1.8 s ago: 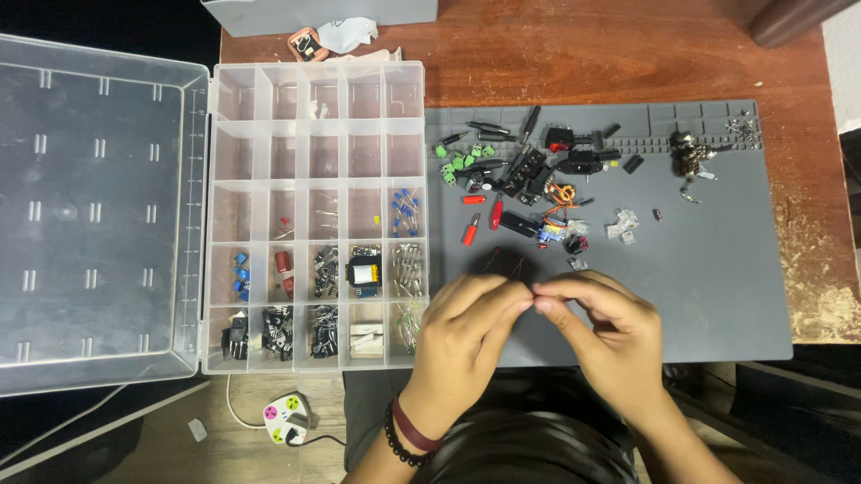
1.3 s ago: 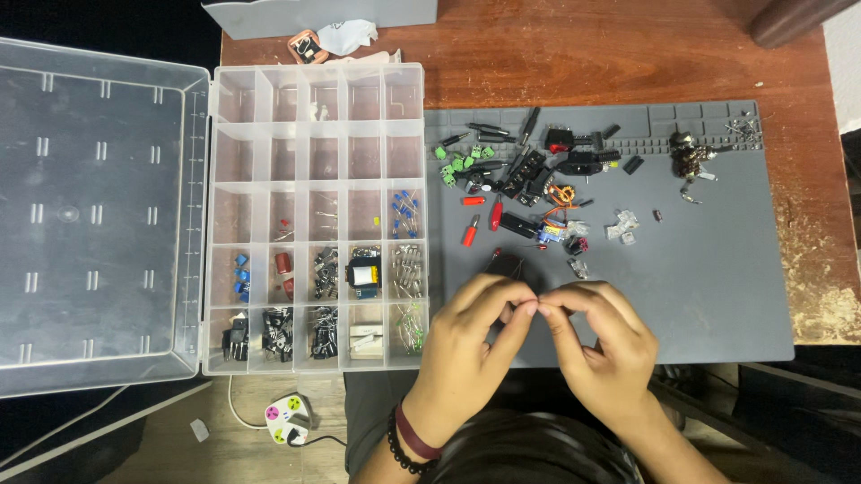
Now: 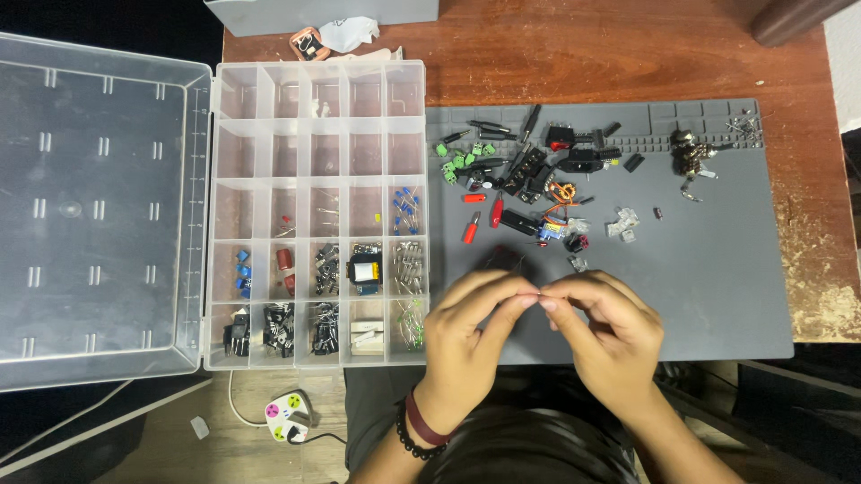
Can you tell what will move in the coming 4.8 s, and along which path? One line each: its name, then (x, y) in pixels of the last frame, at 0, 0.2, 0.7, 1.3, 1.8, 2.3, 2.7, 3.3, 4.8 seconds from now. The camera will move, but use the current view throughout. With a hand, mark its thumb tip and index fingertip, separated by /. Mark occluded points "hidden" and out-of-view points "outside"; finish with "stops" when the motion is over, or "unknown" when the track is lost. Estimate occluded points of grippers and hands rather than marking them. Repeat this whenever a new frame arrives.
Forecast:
red LED with wire legs: (540, 294) (535, 296) (532, 294) (531, 304) (523, 298) (525, 300) (522, 299) (513, 297) (287, 206)
left hand: (523, 294)/(534, 294) (517, 298)/(530, 294) (516, 293)/(522, 293) (518, 303)/(525, 306) (506, 296)/(512, 297) (511, 302)/(518, 299) (505, 297)/(517, 297) (503, 300)/(508, 297) (262, 210)/(253, 201)
right hand: (547, 298)/(547, 293) (547, 298)/(540, 303) (540, 301)/(543, 297) (536, 311)/(535, 311) (536, 305)/(537, 302) (531, 303)/(533, 301) (526, 302)/(532, 303) (523, 306)/(522, 299) (535, 313)/(527, 307)

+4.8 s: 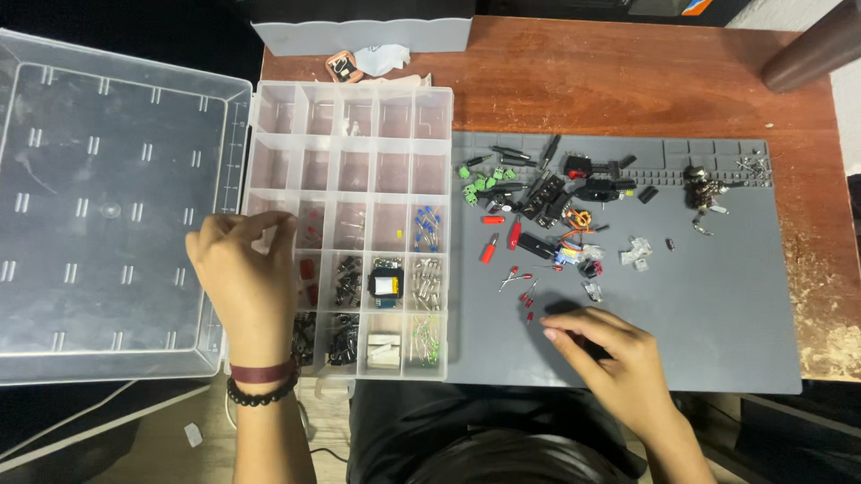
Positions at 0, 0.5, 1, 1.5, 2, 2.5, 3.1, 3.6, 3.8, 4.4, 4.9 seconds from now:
red LED with wire legs: (513, 272) (513, 272) (513, 272) (513, 272) (513, 272) (521, 285) (532, 303) (548, 305) (552, 306) (560, 320) (563, 330)
red LED with wire legs: (526, 277) (526, 277) (526, 277) (526, 277) (526, 277) (548, 285) (565, 281) (582, 277) stops
left hand: (290, 220)/(283, 212) (320, 249)/(322, 237) (505, 305)/(500, 290) (500, 293)/(498, 296) (503, 298)/(493, 292) (524, 313)/(518, 309) (518, 316)/(515, 316) (538, 308)/(534, 303) (540, 307)/(537, 307) (550, 327)/(556, 318) (551, 332)/(557, 329)
right hand: (551, 336)/(543, 329) (561, 326)/(557, 319) (564, 327)/(559, 321) (577, 338)/(574, 332) (577, 335)/(574, 330) (546, 305)/(545, 273) (554, 297)/(552, 272) (553, 312)/(546, 313) (557, 312)/(552, 314) (569, 328)/(561, 320) (565, 337)/(561, 336)

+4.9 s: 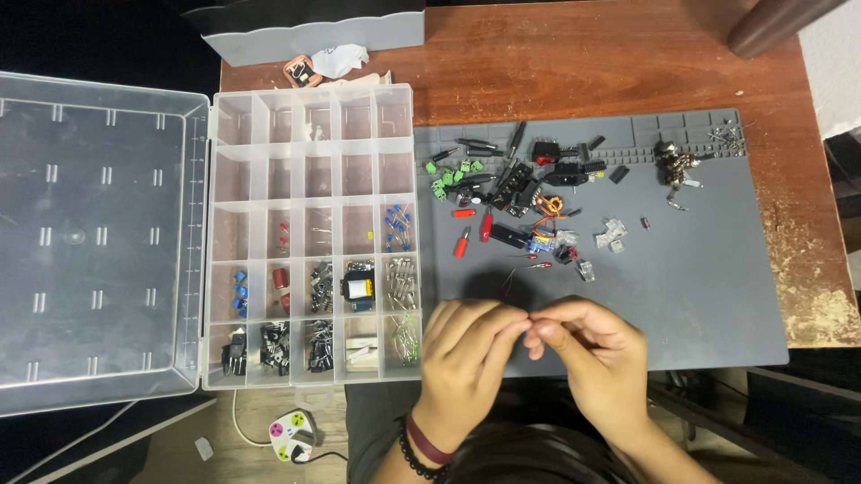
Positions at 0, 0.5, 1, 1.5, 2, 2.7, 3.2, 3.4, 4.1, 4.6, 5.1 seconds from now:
red LED with wire legs: (529, 319) (542, 330) (555, 331) (547, 319) (541, 331) (538, 312) (527, 319) (536, 317) (501, 321) (262, 238) (276, 232)
left hand: (515, 321)/(522, 318) (532, 332)/(537, 329) (528, 331)/(530, 340) (530, 332)/(537, 319) (518, 331)/(533, 333) (521, 314)/(526, 309) (509, 317)/(519, 319) (515, 319)/(521, 311) (487, 322)/(495, 316) (255, 240)/(248, 237) (261, 234)/(263, 224)
right hand: (538, 325)/(534, 324) (549, 333)/(546, 327) (546, 338)/(545, 323) (550, 319)/(546, 328) (541, 335)/(543, 340) (546, 313)/(550, 313) (540, 323)/(538, 325) (535, 318)/(540, 318) (512, 329)/(514, 324) (554, 325)/(548, 319) (557, 318)/(551, 312)

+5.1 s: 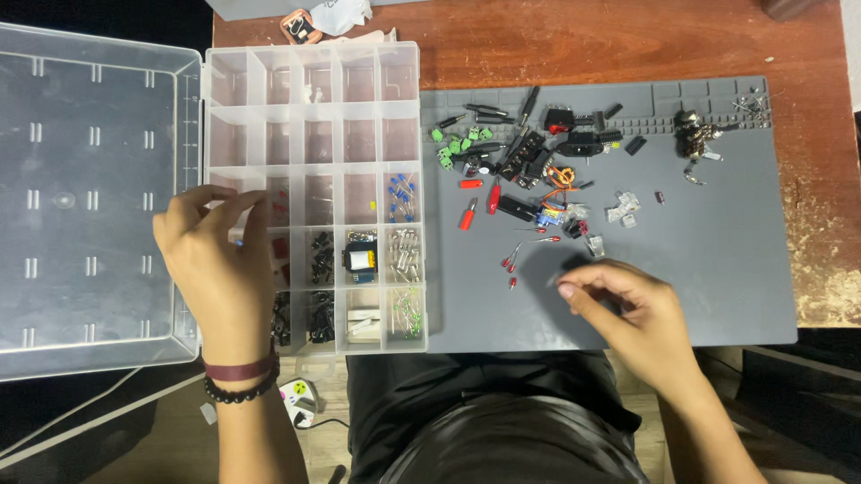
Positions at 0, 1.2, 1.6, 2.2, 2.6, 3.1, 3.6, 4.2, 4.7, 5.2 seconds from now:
red LED with wire legs: (553, 239) (530, 264) (525, 264) (531, 265) (541, 273) (549, 292) (552, 296) (546, 293) (546, 287) (540, 299)
left hand: (261, 202)/(262, 192) (521, 272)/(527, 260) (517, 265)/(515, 261) (523, 274)/(524, 262) (530, 281)/(534, 273) (534, 291)/(541, 286) (539, 285)/(536, 288) (536, 291)/(541, 301) (538, 294)/(541, 284) (517, 298)/(531, 297)
right hand: (565, 294)/(559, 288) (542, 268)/(535, 263) (533, 276)/(530, 271) (539, 278)/(536, 267) (549, 280)/(546, 271) (552, 285)/(548, 293) (548, 301)/(552, 294) (559, 288)/(550, 299) (555, 287)/(554, 279) (547, 299)/(546, 299)

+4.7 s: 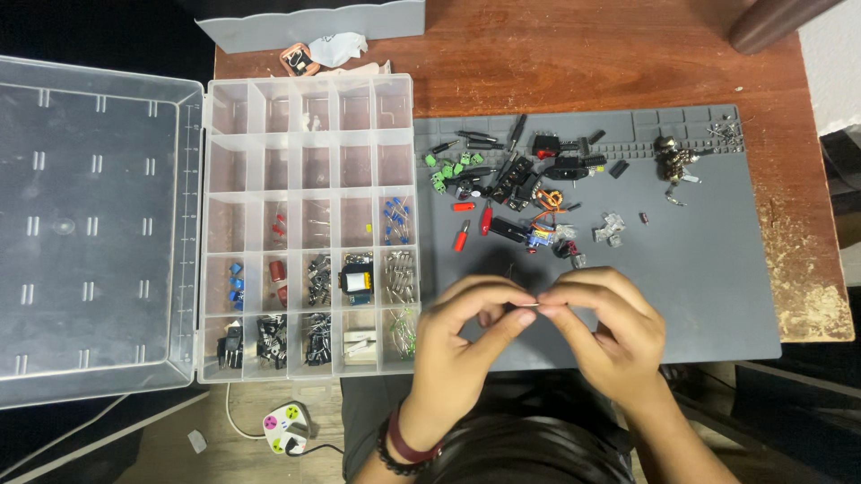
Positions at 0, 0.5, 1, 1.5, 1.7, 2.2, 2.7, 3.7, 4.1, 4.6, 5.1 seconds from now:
red LED with wire legs: (537, 305) (532, 318) (522, 299) (513, 302) (507, 313) (455, 307) (289, 259) (285, 240) (283, 234) stops
small red LED with wire legs: (531, 250) (531, 250) (531, 250) (531, 250) (531, 250) (531, 250) (531, 250) (528, 251) (525, 258) (515, 301) (528, 280)
left hand: (530, 312)/(532, 302) (510, 316)/(523, 316) (507, 300)/(512, 300) (504, 301)/(505, 299) (498, 313)/(502, 310) (437, 309)/(444, 306) (295, 266)/(294, 264) (299, 245)/(291, 236) (399, 259)/(390, 233) (502, 313)/(512, 294) (522, 290)/(520, 283)
right hand: (546, 305)/(545, 297) (539, 317)/(538, 317) (535, 305)/(535, 298) (519, 314)/(523, 307) (515, 315)/(517, 312) (465, 310)/(469, 312) (503, 321)/(503, 314) (536, 257)/(532, 251) (531, 264)/(532, 263) (526, 312)/(518, 308) (544, 285)/(533, 278)

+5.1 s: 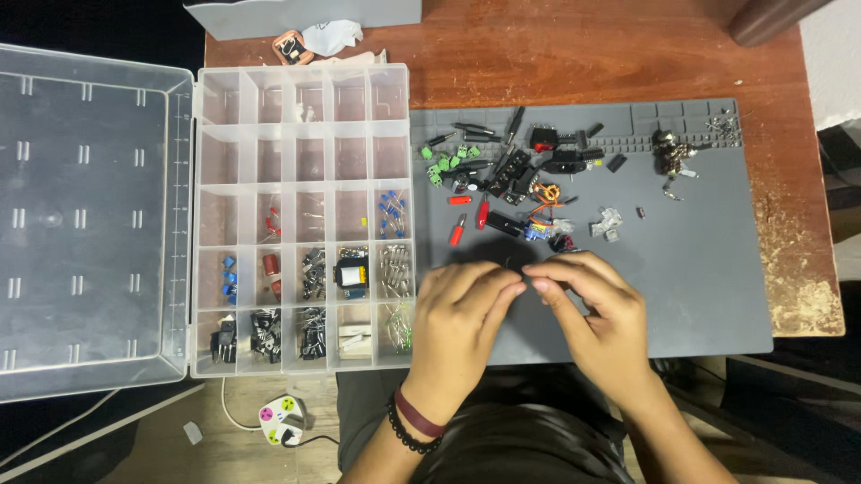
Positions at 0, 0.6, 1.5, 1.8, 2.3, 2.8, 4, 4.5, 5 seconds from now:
small red LED with wire legs: (523, 277) (527, 278) (524, 282) (533, 291) (540, 292) (535, 282) (548, 287) (554, 288) (534, 292)
left hand: (517, 286)/(515, 279) (516, 284)/(517, 275) (521, 288)/(522, 276) (520, 289)/(525, 289) (528, 292)/(531, 294) (523, 280)/(522, 280) (523, 297)/(540, 295) (548, 304)/(545, 288) (522, 295)/(528, 293)
right hand: (539, 281)/(528, 274) (531, 289)/(528, 282) (534, 291)/(532, 287) (537, 294)/(536, 296) (544, 294)/(543, 300) (544, 288)/(539, 295) (551, 286)/(551, 300) (558, 283)/(561, 299) (536, 302)/(536, 293)

